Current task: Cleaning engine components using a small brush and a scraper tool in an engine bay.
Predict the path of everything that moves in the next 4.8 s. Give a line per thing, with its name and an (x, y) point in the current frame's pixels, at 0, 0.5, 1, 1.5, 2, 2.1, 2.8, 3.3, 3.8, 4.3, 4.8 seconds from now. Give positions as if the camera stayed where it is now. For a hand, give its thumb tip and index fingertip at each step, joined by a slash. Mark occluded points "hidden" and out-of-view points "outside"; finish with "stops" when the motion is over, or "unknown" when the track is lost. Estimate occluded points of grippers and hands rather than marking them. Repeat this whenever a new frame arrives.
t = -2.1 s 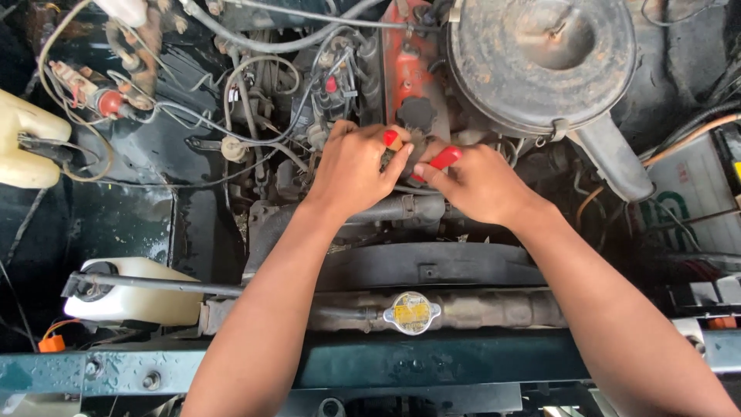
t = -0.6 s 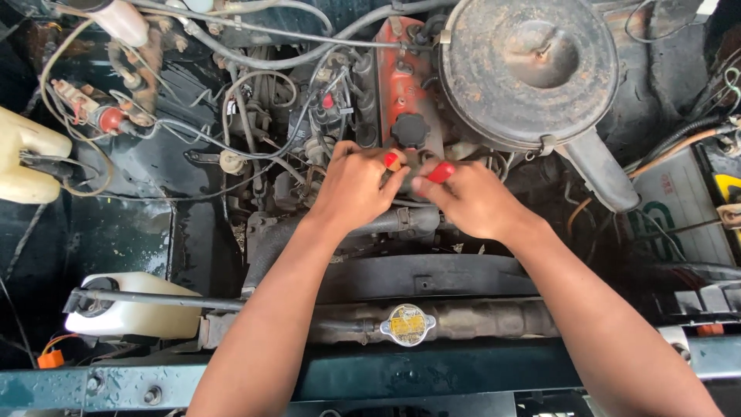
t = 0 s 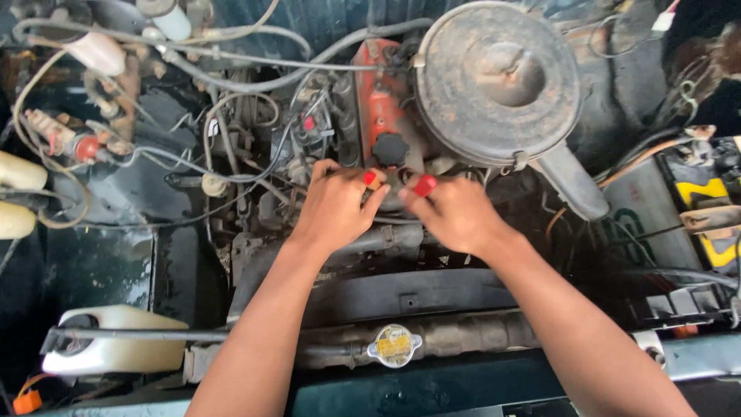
small red-tipped paintbrush: (374, 181) (377, 182) (382, 182) (380, 193) (403, 212) (408, 212) (402, 219) (430, 223) (376, 193) (372, 177) (381, 185)
red-handled scraper: (421, 188) (436, 181) (451, 180) (447, 176) (478, 161) (471, 164) (465, 165) (457, 169) (441, 179) (418, 201) (428, 191)
left hand: (385, 187)/(375, 194) (385, 190)/(381, 190) (391, 188)/(389, 187) (389, 191)/(403, 194) (406, 224)/(419, 221) (412, 222)/(425, 222) (401, 229)/(390, 238) (432, 233)/(418, 234) (379, 194)/(394, 191) (380, 182)/(379, 178) (384, 186)/(385, 185)
right hand: (407, 195)/(420, 211) (427, 184)/(442, 197) (440, 185)/(451, 197) (435, 188)/(442, 195) (463, 155)/(463, 161) (457, 158)/(458, 160) (455, 162)/(456, 167) (445, 169)/(446, 166) (428, 177)/(427, 172) (405, 196)/(404, 212) (412, 194)/(421, 208)

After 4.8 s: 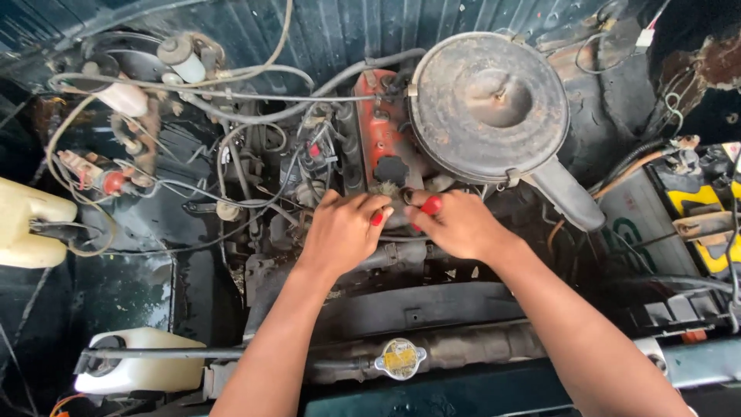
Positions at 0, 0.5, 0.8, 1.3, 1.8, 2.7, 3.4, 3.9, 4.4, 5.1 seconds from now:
small red-tipped paintbrush: (382, 206) (382, 210) (375, 214) (385, 211) (392, 218) (396, 229) (390, 230) (404, 233) (432, 241) (432, 241)
red-handled scraper: (426, 210) (424, 209) (448, 191) (451, 182) (458, 171) (442, 184) (444, 180) (438, 187) (458, 169) (457, 176)
left hand: (384, 207)/(386, 206) (383, 206)/(382, 212) (384, 208)/(370, 223) (385, 211)/(385, 217) (400, 223)/(411, 219) (395, 230)/(382, 249) (389, 235)/(396, 240) (411, 241)/(416, 241) (436, 240)/(441, 243) (432, 242)/(442, 241)
right hand: (411, 214)/(421, 226) (409, 207)/(420, 231) (432, 193)/(453, 215) (435, 188)/(454, 200) (439, 185)/(467, 201) (430, 191)/(453, 201) (429, 191)/(446, 196) (426, 193)/(441, 205) (445, 175)/(457, 186) (444, 182)/(461, 195)

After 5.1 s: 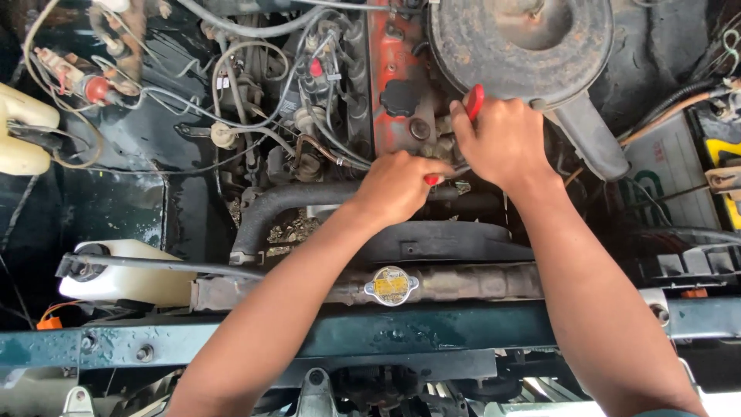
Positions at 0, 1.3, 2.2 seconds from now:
small red-tipped paintbrush: (437, 178) (367, 122) (387, 136)
red-handled scraper: (472, 107) (422, 146) (447, 131)
left hand: (437, 178)/(447, 179) (375, 130)/(387, 116) (397, 138)/(403, 132)
right hand: (457, 112)/(474, 129) (406, 144)/(416, 161) (428, 136)/(447, 165)

